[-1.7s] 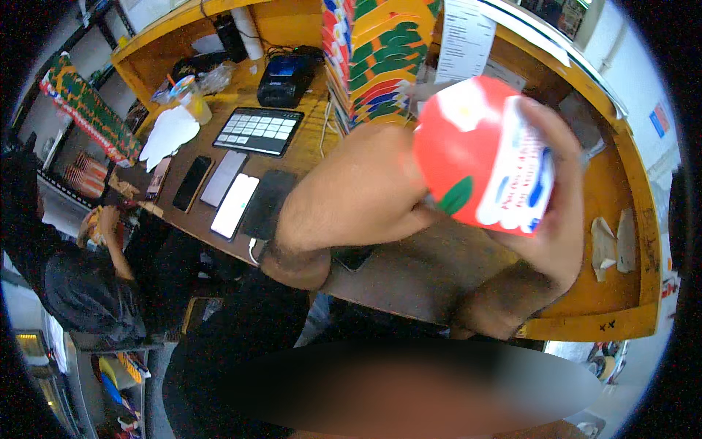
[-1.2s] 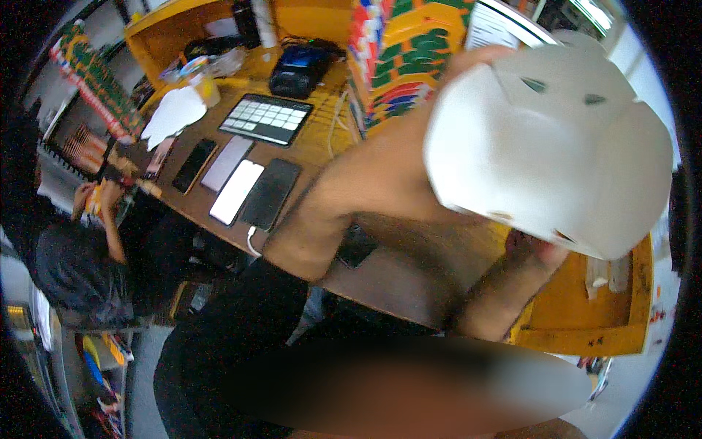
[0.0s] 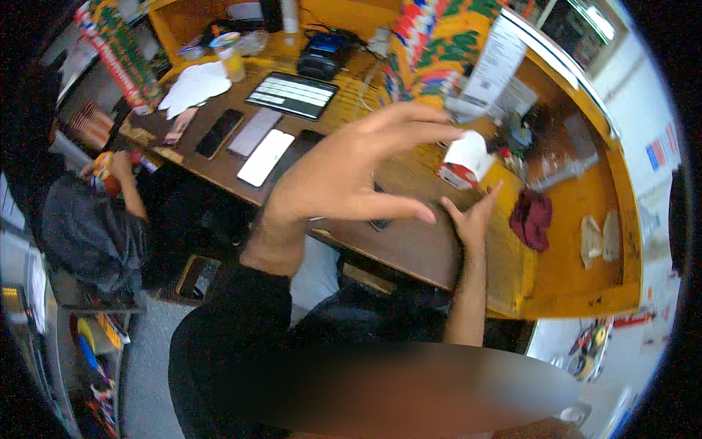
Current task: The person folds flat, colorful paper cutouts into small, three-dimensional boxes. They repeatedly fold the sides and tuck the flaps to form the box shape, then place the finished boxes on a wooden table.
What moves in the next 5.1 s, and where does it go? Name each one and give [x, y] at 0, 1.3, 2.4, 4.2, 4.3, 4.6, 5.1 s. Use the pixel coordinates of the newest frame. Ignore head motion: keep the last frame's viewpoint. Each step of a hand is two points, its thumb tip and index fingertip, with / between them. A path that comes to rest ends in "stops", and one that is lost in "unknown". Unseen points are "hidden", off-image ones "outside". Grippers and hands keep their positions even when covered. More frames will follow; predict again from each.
bunch of flat colorful paper cutouts: [196, 86] [198, 83] [200, 74] [435, 270] [431, 270] [416, 260] [416, 255]
left hand: [424, 212]/[447, 129] [204, 104]/[194, 102] [190, 90]/[186, 94] [366, 248]/[377, 250] [367, 249]/[379, 252] [349, 247]/[359, 261] [368, 260]/[355, 203]
right hand: [441, 200]/[499, 182] [447, 213]/[491, 184] [445, 211]/[488, 183] [485, 298]/[493, 288] [478, 293]/[491, 284] [460, 275]/[483, 267] [453, 270]/[482, 267]

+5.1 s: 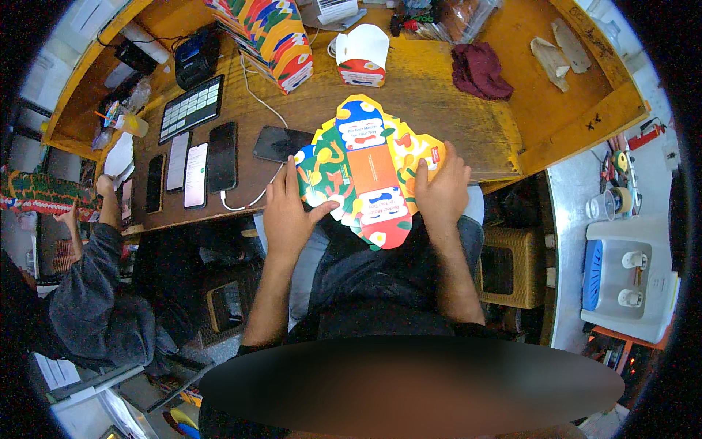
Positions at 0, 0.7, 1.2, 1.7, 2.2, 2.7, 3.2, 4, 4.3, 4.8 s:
bunch of flat colorful paper cutouts: [371, 170] [369, 168] [376, 169] [384, 174] [489, 117] [394, 163] [386, 168] stops
black smartphone with cracked screen: [283, 144] [283, 144] [283, 144] [283, 144] [288, 142] [253, 129] [259, 131] stops
left hand: [332, 201]/[286, 160] [328, 209]/[294, 152] [326, 201]/[304, 156] [322, 194]/[307, 154] [333, 163]/[327, 133] [290, 173]/[288, 144] [320, 201]/[311, 133] [324, 179]/[331, 130] stops
right hand: [423, 163]/[451, 144] [418, 184]/[436, 145] [434, 212]/[430, 152] [442, 182]/[427, 152] [478, 182]/[483, 170] [409, 189]/[405, 189] [421, 196]/[415, 196] [453, 199]/[452, 161] [448, 199]/[451, 164] [441, 208]/[440, 165]

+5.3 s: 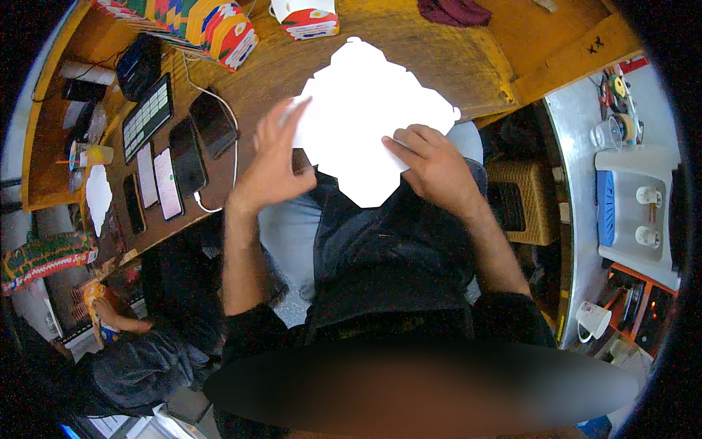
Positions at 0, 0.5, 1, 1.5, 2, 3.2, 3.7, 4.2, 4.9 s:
bunch of flat colorful paper cutouts: [364, 119] [362, 109] [359, 102] [362, 99] [362, 99] [345, 123] [333, 133] [337, 129] [332, 115]
left hand: [316, 165]/[310, 108] [332, 159]/[340, 136] [338, 117]/[327, 114] [350, 125]/[322, 115] [337, 134]/[326, 125] [269, 145]/[290, 133] [346, 210]/[318, 159] [313, 187]/[317, 165] [307, 144]/[295, 142]
right hand: [407, 171]/[388, 139] [395, 158]/[394, 141] [375, 114]/[391, 103] [375, 116]/[396, 98] [398, 132]/[406, 119] [430, 164]/[398, 135] [392, 192]/[378, 166] [386, 172]/[367, 152] [354, 134]/[364, 111]

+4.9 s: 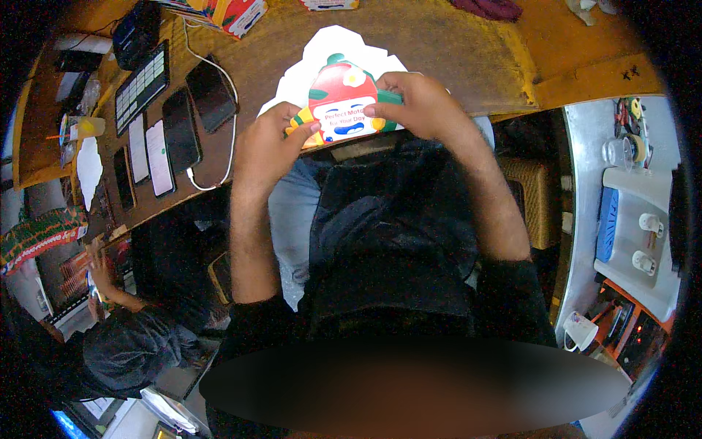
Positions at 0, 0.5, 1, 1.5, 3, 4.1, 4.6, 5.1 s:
left hand: [313, 123]/[299, 119] [327, 136]/[313, 125] [342, 121]/[326, 119] [324, 143]/[334, 131] [301, 161]/[307, 134] [332, 122]/[303, 112] [329, 116]/[301, 106] [320, 121]/[302, 114]
right hand: [365, 116]/[377, 92] [382, 123]/[389, 102] [388, 120]/[397, 102] [399, 142]/[391, 109] [381, 162]/[367, 137] [359, 99]/[373, 82] [360, 98]/[371, 76] [385, 108]/[395, 96]

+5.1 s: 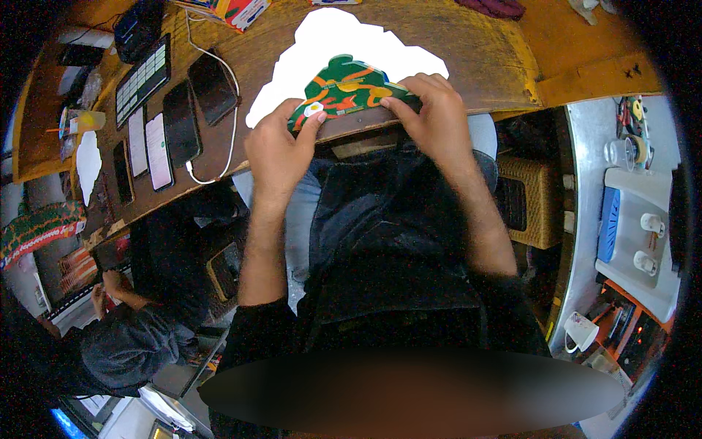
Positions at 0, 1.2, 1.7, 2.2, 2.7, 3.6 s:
bunch of flat colorful paper cutouts: [342, 74] [334, 110] [342, 100] [340, 83] [339, 81] [335, 79]
left hand: [323, 115]/[304, 108] [334, 185]/[330, 151] [305, 162]/[311, 138] [313, 119]/[300, 116] [325, 118]/[304, 114] [334, 125]/[311, 119]
right hand: [389, 102]/[398, 91] [392, 188]/[381, 158] [386, 158]/[365, 136] [358, 100]/[372, 88] [360, 108]/[371, 78] [382, 114]/[391, 96]

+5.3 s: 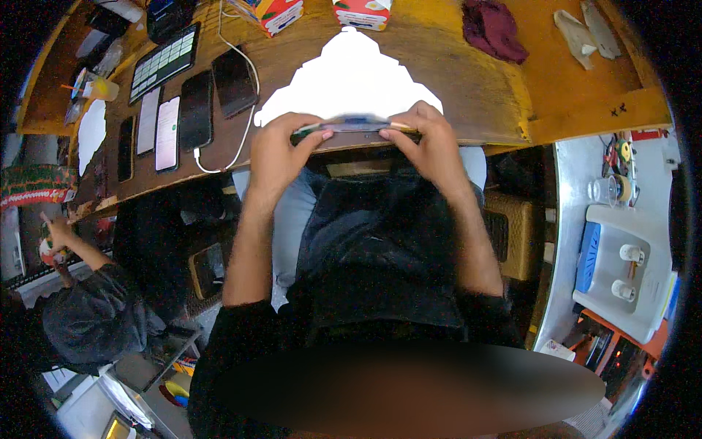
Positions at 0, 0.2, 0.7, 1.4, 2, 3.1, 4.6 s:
bunch of flat colorful paper cutouts: [351, 91] [355, 111] [356, 121] [353, 109] [353, 97] [353, 94] [340, 88]
left hand: [323, 133]/[318, 121] [300, 152]/[315, 139] [318, 202]/[303, 167] [317, 166]/[326, 144] [330, 121]/[316, 115] [328, 122]/[322, 113] [304, 129]/[310, 124]
right hand: [388, 133]/[392, 119] [421, 154]/[407, 129] [398, 192]/[381, 161] [388, 170]/[369, 145] [358, 112]/[380, 111] [388, 121]/[398, 112] [385, 143]/[375, 122]

